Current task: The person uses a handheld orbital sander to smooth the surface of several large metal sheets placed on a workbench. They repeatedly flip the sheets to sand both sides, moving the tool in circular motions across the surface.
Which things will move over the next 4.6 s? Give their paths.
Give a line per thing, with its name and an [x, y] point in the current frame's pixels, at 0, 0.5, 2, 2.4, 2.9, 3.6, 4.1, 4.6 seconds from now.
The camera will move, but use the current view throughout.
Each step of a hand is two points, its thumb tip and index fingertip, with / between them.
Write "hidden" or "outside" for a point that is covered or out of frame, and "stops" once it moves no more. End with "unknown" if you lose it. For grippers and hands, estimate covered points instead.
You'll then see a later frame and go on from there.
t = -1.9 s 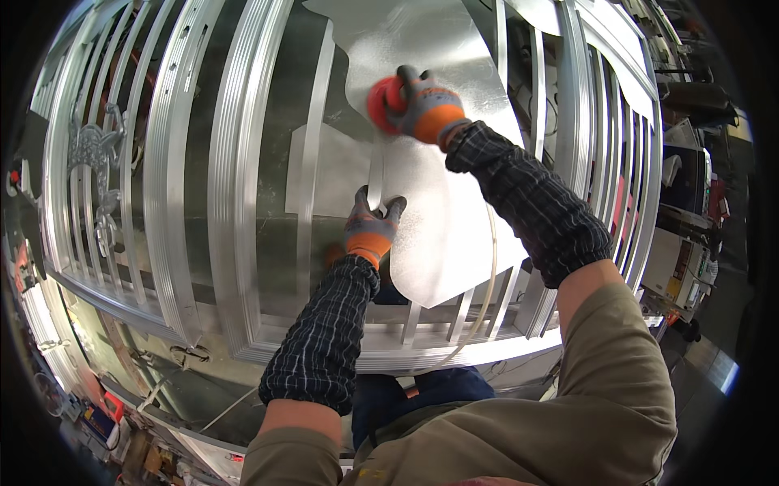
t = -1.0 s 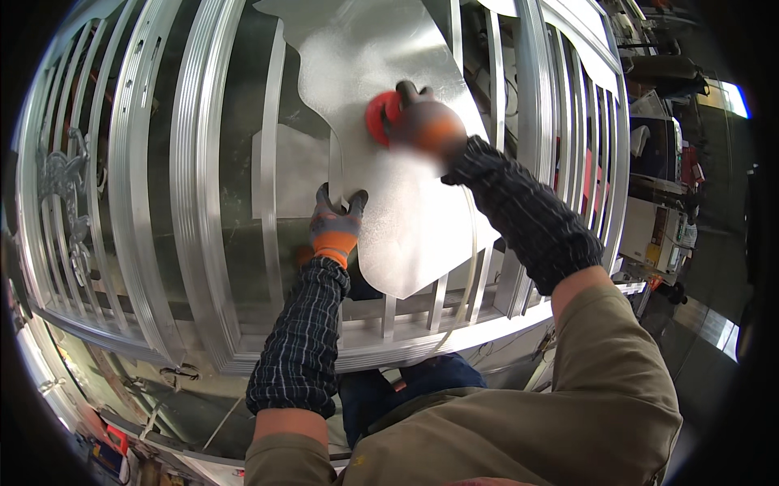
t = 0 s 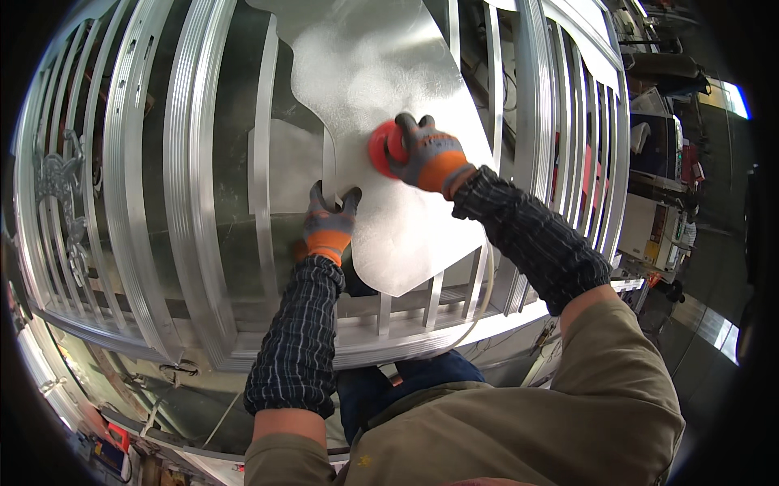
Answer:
red orbital sander: [393, 148] [396, 135] [431, 218] [424, 98] [424, 60] outside outside [269, 3]
left hand: [353, 192]/[324, 182] [349, 192]/[321, 185] [336, 194]/[313, 185] [340, 156]/[304, 149] [341, 162]/[308, 155] [350, 170]/[317, 163] [356, 169]/[322, 162] [362, 165]/[328, 161]
right hand: [393, 165]/[400, 120] [395, 156]/[406, 118] [430, 243]/[436, 204] [419, 103]/[444, 76] [418, 62]/[440, 40] outside outside [257, 10]/outside

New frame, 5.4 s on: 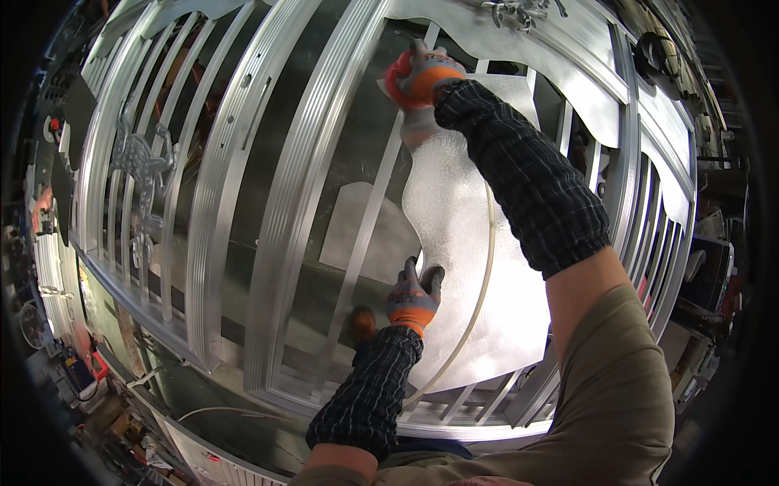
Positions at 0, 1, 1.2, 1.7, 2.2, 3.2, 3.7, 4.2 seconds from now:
red orbital sander: [407, 78] [423, 107] [441, 106] [447, 109] [443, 107] [488, 106] [503, 103] [499, 91]
right hand: [398, 79]/[417, 46] [416, 108]/[429, 77] [437, 105]/[449, 74] [438, 104]/[451, 78] [435, 97]/[452, 71] [480, 98]/[501, 77] [498, 97]/[522, 82] [495, 78]/[515, 66]

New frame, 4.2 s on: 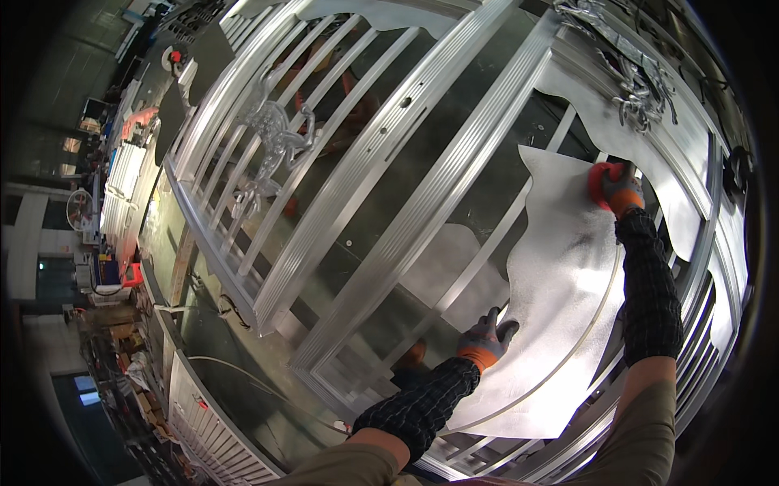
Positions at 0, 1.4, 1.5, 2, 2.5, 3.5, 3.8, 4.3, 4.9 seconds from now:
red orbital sander: [605, 185] [580, 240] [611, 239] [613, 251] [614, 263] [590, 313] [599, 288] [555, 266] [518, 306]
left hand: [513, 328]/[494, 308] [497, 323]/[481, 301] [498, 324]/[483, 300] [498, 320]/[482, 298] [496, 323]/[480, 301] [491, 321]/[478, 301] [486, 320]/[479, 305] [488, 316]/[482, 306] [470, 302]/[468, 294]
right hand: [605, 172]/[623, 164] [578, 246]/[599, 223] [603, 235]/[624, 221] [613, 236]/[627, 229] [606, 262]/[629, 248] [580, 325]/[604, 300] [593, 297]/[615, 274] [550, 284]/[570, 248] [511, 323]/[535, 293]

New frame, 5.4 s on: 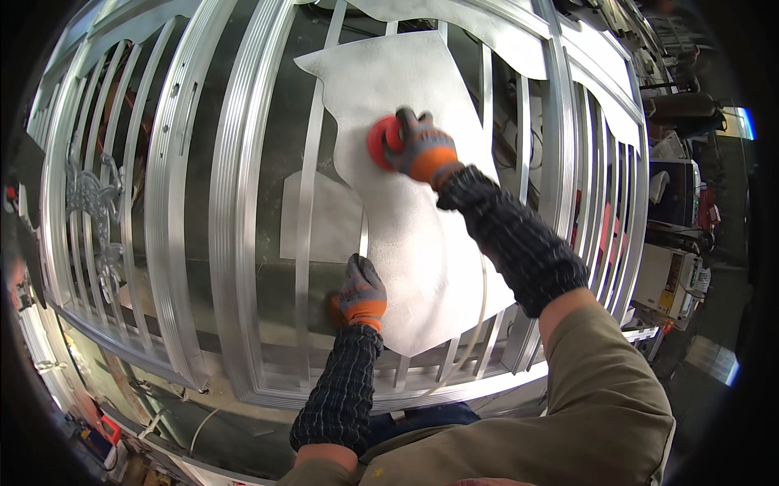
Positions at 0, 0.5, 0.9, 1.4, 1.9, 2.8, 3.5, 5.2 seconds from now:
red orbital sander: [391, 142] [447, 111] [448, 280] [519, 331] [573, 345] [566, 350] [538, 329] [457, 319]
wavy-edged metal sheet: [420, 185] [420, 185] [429, 194] [424, 199] [422, 256] [396, 198] [419, 212] [404, 248]
left hand: [366, 263]/[357, 254] [366, 262]/[356, 255] [377, 274]/[352, 260] [394, 286]/[356, 278] [397, 327]/[389, 308] [391, 313]/[377, 273] [430, 294]/[396, 268] [328, 319]/[300, 302]
right hand: [391, 151]/[404, 114] [436, 110]/[458, 87] [444, 298]/[458, 262] [513, 347]/[549, 315] [570, 356]/[600, 336] [562, 360]/[589, 339] [530, 342]/[561, 316] [451, 334]/[465, 308]

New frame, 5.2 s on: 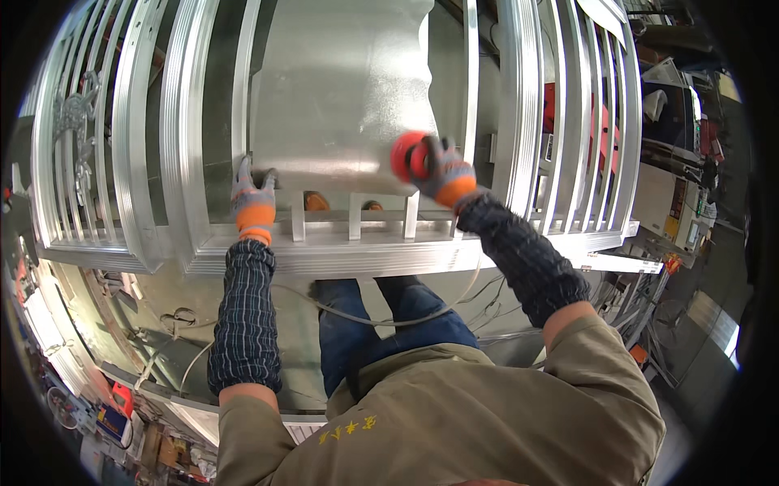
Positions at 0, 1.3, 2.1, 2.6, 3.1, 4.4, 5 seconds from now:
red orbital sander: [415, 158] [291, 167] [279, 175] [282, 161] [284, 131] [329, 111] [382, 185]
left hand: [273, 171]/[246, 158] [248, 229]/[233, 218] [256, 230]/[237, 216] [255, 230]/[238, 217] [253, 230]/[239, 218] [254, 232]/[239, 219] [309, 137]/[282, 116]
right hand: [411, 178]/[422, 145] [303, 192]/[294, 155] [287, 197]/[272, 160] [294, 172]/[278, 132] [290, 142]/[284, 99] [329, 128]/[338, 92] [385, 197]/[392, 159]

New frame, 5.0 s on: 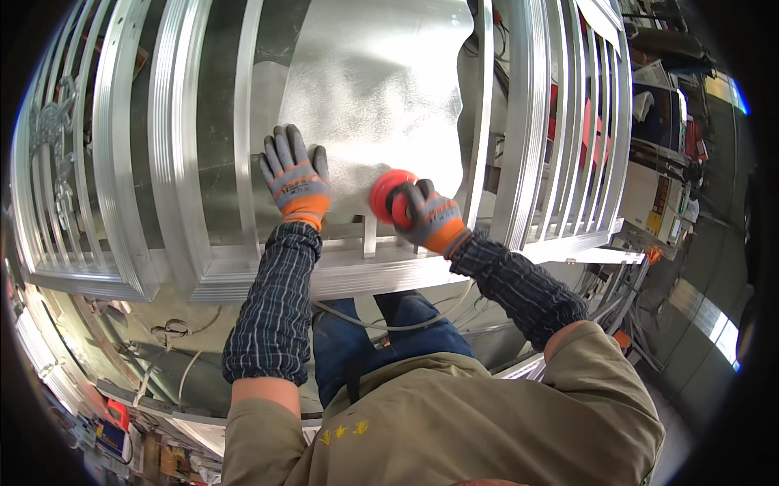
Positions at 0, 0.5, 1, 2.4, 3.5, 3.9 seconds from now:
red orbital sander: [397, 199] [392, 187] [332, 89] outside outside [342, 11]
left hand: [318, 149]/[289, 125] [311, 156]/[290, 133] [306, 163]/[286, 146] [320, 100]/[282, 90] stops
right hand: [399, 211]/[407, 172] [393, 209]/[400, 168] [333, 108]/[338, 64] outside outside [348, 28]/outside

